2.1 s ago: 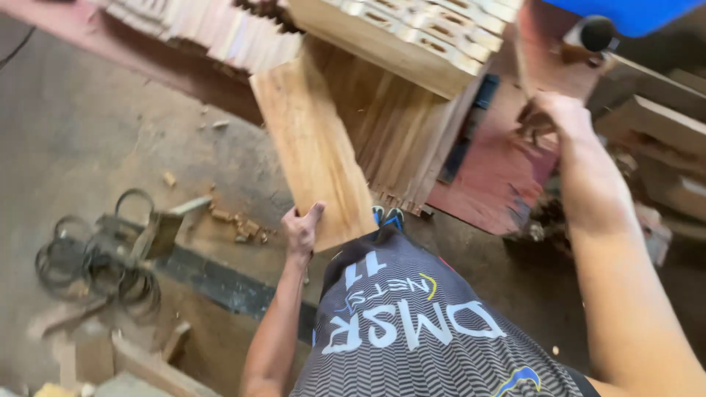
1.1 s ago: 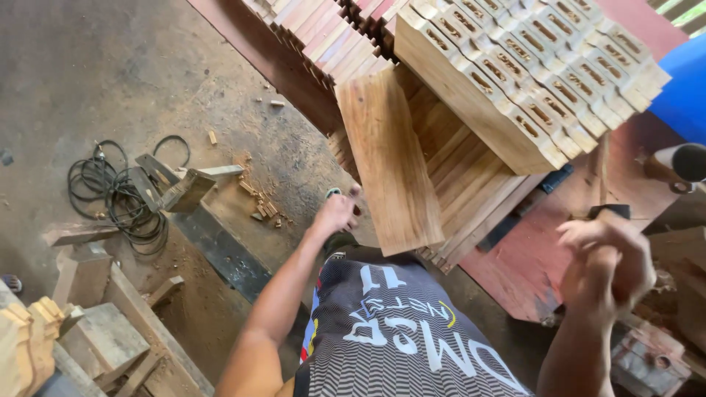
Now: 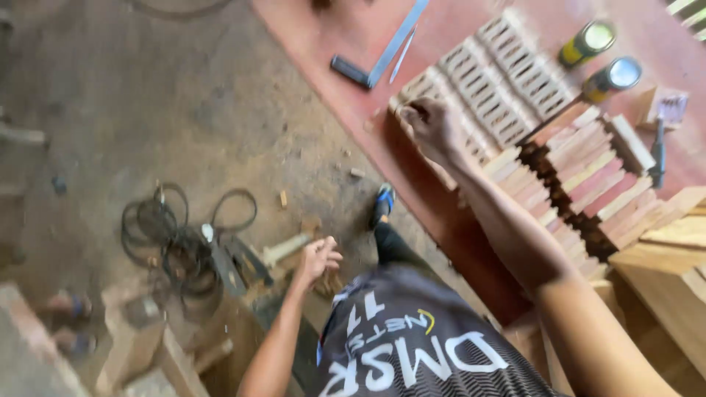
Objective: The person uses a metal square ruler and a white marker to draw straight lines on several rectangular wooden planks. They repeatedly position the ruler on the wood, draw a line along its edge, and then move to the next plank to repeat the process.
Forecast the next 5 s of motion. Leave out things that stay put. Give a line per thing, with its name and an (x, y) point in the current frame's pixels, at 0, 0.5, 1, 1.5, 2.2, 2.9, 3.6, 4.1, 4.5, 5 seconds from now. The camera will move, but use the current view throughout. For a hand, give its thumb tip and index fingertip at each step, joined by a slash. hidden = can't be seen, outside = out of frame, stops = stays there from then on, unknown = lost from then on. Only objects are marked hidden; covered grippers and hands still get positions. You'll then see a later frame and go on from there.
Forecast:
wide wooden plank: (541, 353) (541, 353) (541, 353) (541, 353) (572, 352) (597, 383) (577, 195) (604, 216) stops
metal square ruler: (392, 50) (404, 10) (396, 28) (537, 336) outside outside outside (633, 275) (582, 264) (529, 249)
white marker pen: (402, 57) (421, 31) (486, 118) outside outside outside outside (550, 319) (532, 328) (523, 278)
left hand: (331, 232)/(337, 239) (357, 89)/(366, 65) (386, 129)/(387, 121) (489, 363)/(493, 351) outside outside (500, 236)/(504, 229) (547, 240)/(539, 241) (495, 238)/(480, 240) (471, 241)/(475, 224)
right hand: (407, 109)/(406, 106) (407, 51)/(416, 59) (473, 132)/(482, 113) (561, 389)/(547, 384) outside outside outside (529, 301)/(528, 303) (511, 299)/(506, 297) (507, 261)/(514, 270)

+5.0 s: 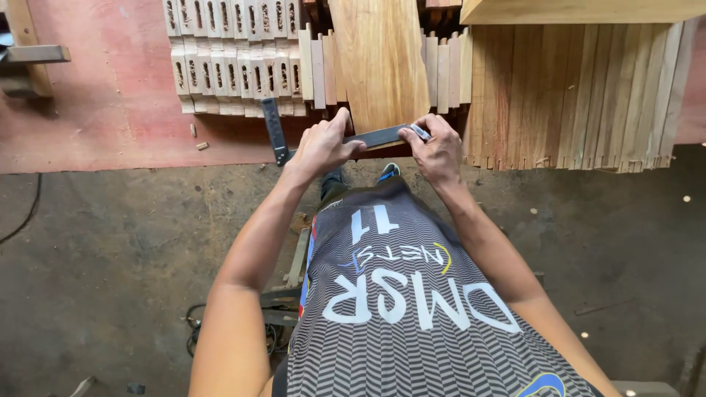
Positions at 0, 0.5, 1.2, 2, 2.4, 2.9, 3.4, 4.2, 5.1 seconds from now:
metal square ruler: (364, 141) (359, 139) (364, 137) (364, 135) (365, 136) (366, 135) (364, 135) (358, 79) (417, 71)
white marker pen: (420, 132) (422, 128) (457, 139) (462, 157) (448, 159) (443, 158) (442, 158) (440, 176) (439, 151)
left hand: (363, 148)/(351, 132) (354, 151)/(351, 135) (355, 147)/(353, 134) (357, 144)/(354, 133) (357, 145)/(354, 133) (357, 146)/(354, 133) (356, 145)/(354, 133) (378, 95)/(369, 93) (392, 162)/(422, 128)
right hand: (402, 129)/(414, 128) (401, 127)/(415, 128) (433, 123)/(439, 127) (457, 143)/(454, 146) (439, 150)/(443, 151) (433, 150)/(436, 150) (435, 150)/(437, 151) (426, 155)/(417, 150) (418, 141)/(412, 152)

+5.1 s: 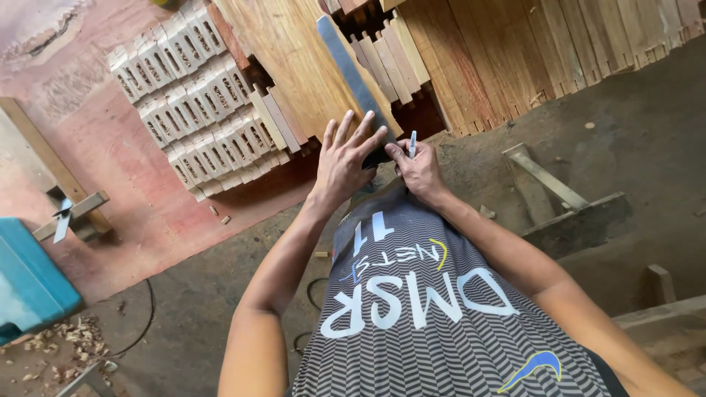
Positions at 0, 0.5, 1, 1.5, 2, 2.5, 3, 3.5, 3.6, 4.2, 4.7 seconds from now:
metal square ruler: (356, 83) (355, 93) (352, 90) (353, 92) (352, 84) (352, 85) (351, 84) (307, 112) (258, 111) outside outside
white marker pen: (413, 143) (414, 144) (409, 144) (440, 141) (424, 152) (420, 152) (421, 151) (388, 164) (357, 171) (347, 39) (324, 7)
left hand: (373, 173)/(385, 132) (376, 176)/(386, 138) (375, 175)/(385, 137) (374, 175)/(386, 137) (373, 174)/(385, 136) (374, 175)/(386, 136) (374, 175)/(385, 137) (307, 126)/(304, 114) (268, 115)/(278, 110) outside/(182, 8) outside/(189, 6)
right hand: (388, 144)/(388, 155) (389, 146)/(391, 156) (389, 143)/(389, 155) (423, 139)/(422, 145) (415, 156)/(410, 143) (413, 154)/(406, 145) (416, 150)/(422, 155) (365, 170)/(374, 182) (337, 182)/(345, 188) (318, 23)/(318, 50) outside/(306, 5)

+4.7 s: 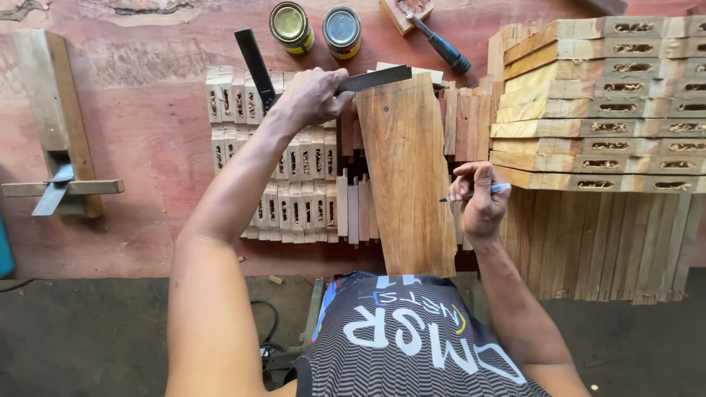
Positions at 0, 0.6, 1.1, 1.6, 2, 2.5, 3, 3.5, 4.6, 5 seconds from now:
metal square ruler: (353, 83) (358, 81) (362, 80) (364, 81) (363, 81) (362, 83) (361, 84) (359, 82) (417, 124) (420, 126)
white marker pen: (477, 193) (469, 190) (467, 188) (467, 188) (466, 184) (443, 115) (439, 111) (439, 106) (464, 191) (480, 188)
left hand: (350, 93)/(336, 91) (343, 92)/(340, 87) (346, 89)/(343, 87) (347, 91)/(344, 86) (347, 92)/(344, 86) (348, 95)/(343, 90) (347, 94)/(342, 92) (347, 91)/(341, 90) (394, 68)/(388, 62) (397, 75)/(394, 55)
right hand: (484, 166)/(457, 175) (470, 162)/(448, 173) (471, 160)/(448, 172) (471, 161)/(448, 171) (489, 161)/(454, 163) (437, 113)/(439, 103) (435, 105)/(433, 96) (436, 99)/(433, 95) (456, 169)/(451, 165) (501, 170)/(464, 181)

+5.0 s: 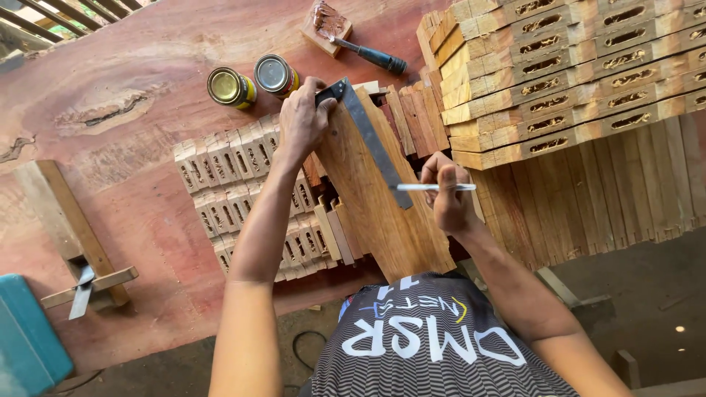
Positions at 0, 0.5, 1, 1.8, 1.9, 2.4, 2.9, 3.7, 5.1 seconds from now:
wide wooden plank: (381, 190) (381, 190) (381, 190) (381, 190) (381, 190) (381, 190) (375, 192) (399, 221) (438, 234)
metal square ruler: (373, 140) (375, 141) (374, 139) (374, 138) (373, 138) (243, 97) (453, 185) (604, 353) (413, 266)
white marker pen: (434, 187) (397, 138) (376, 111) (384, 122) (383, 120) (431, 220) (501, 287) outside (472, 269)
left hand: (335, 101)/(325, 85) (336, 102)/(333, 87) (334, 100)/(331, 86) (333, 98)/(332, 85) (333, 97)/(332, 85) (232, 165)/(228, 159) (336, 184)/(315, 183) (358, 261)/(359, 270) (343, 291)/(337, 280)
right hand: (444, 166)/(419, 184) (395, 139)/(393, 130) (369, 112)/(368, 106) (375, 118)/(373, 118) (374, 114)/(370, 114) (405, 194)/(386, 176) (474, 252)/(459, 244) outside/(574, 394) (456, 264)/(457, 271)

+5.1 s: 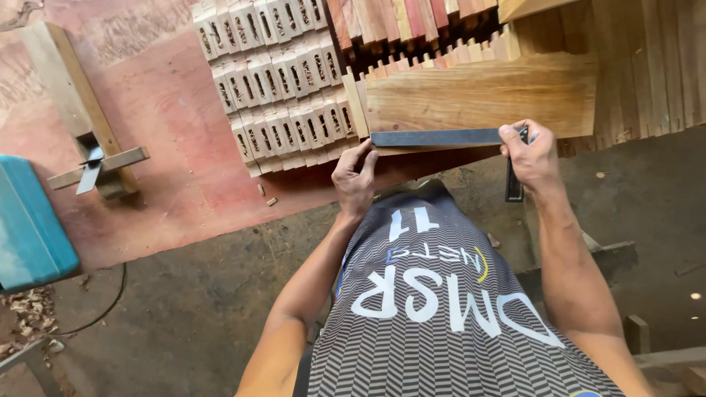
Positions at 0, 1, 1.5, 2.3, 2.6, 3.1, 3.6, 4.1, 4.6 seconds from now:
metal square ruler: (452, 138) (451, 132) (585, 127) (675, 107) stops
white marker pen: (522, 132) (523, 125) (693, 120) outside outside outside outside stops
left hand: (377, 152)/(371, 140) (379, 146)/(372, 135) (483, 137)/(479, 126) (591, 120)/(560, 77) (597, 118)/(563, 74) (603, 114)/(564, 73) (604, 113)/(565, 73) (597, 116)/(564, 72) (595, 118)/(563, 71)
right hand: (503, 128)/(503, 138) (501, 119)/(507, 124) (655, 104)/(653, 119) outside outside outside outside outside outside

